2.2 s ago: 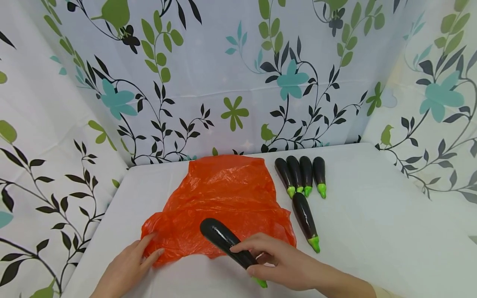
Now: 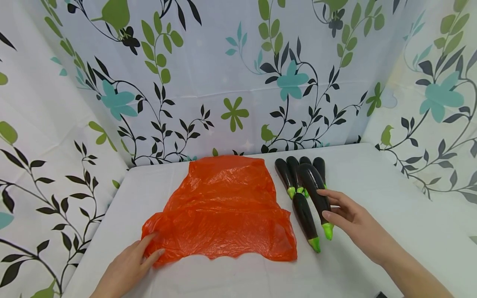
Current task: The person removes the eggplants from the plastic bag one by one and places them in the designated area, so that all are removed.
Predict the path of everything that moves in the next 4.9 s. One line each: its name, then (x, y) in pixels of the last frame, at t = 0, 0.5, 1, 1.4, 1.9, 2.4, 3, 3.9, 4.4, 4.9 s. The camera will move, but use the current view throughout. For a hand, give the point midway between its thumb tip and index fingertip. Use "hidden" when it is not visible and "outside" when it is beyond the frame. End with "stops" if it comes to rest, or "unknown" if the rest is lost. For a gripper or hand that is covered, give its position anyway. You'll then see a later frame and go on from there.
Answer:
dark purple eggplant with green stem: (316, 195) (322, 202) (323, 211) (321, 217) stops
right hand: (315, 200) (318, 207) (317, 214) (316, 219) (316, 219) (315, 221) (315, 222) (316, 218) (315, 213) (312, 206)

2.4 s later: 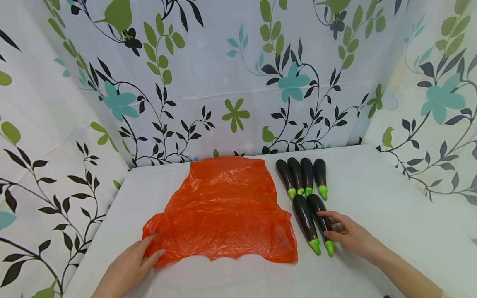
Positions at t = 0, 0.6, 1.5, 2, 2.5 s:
right hand: (316, 223) (316, 223) (317, 219) (316, 214) (313, 208)

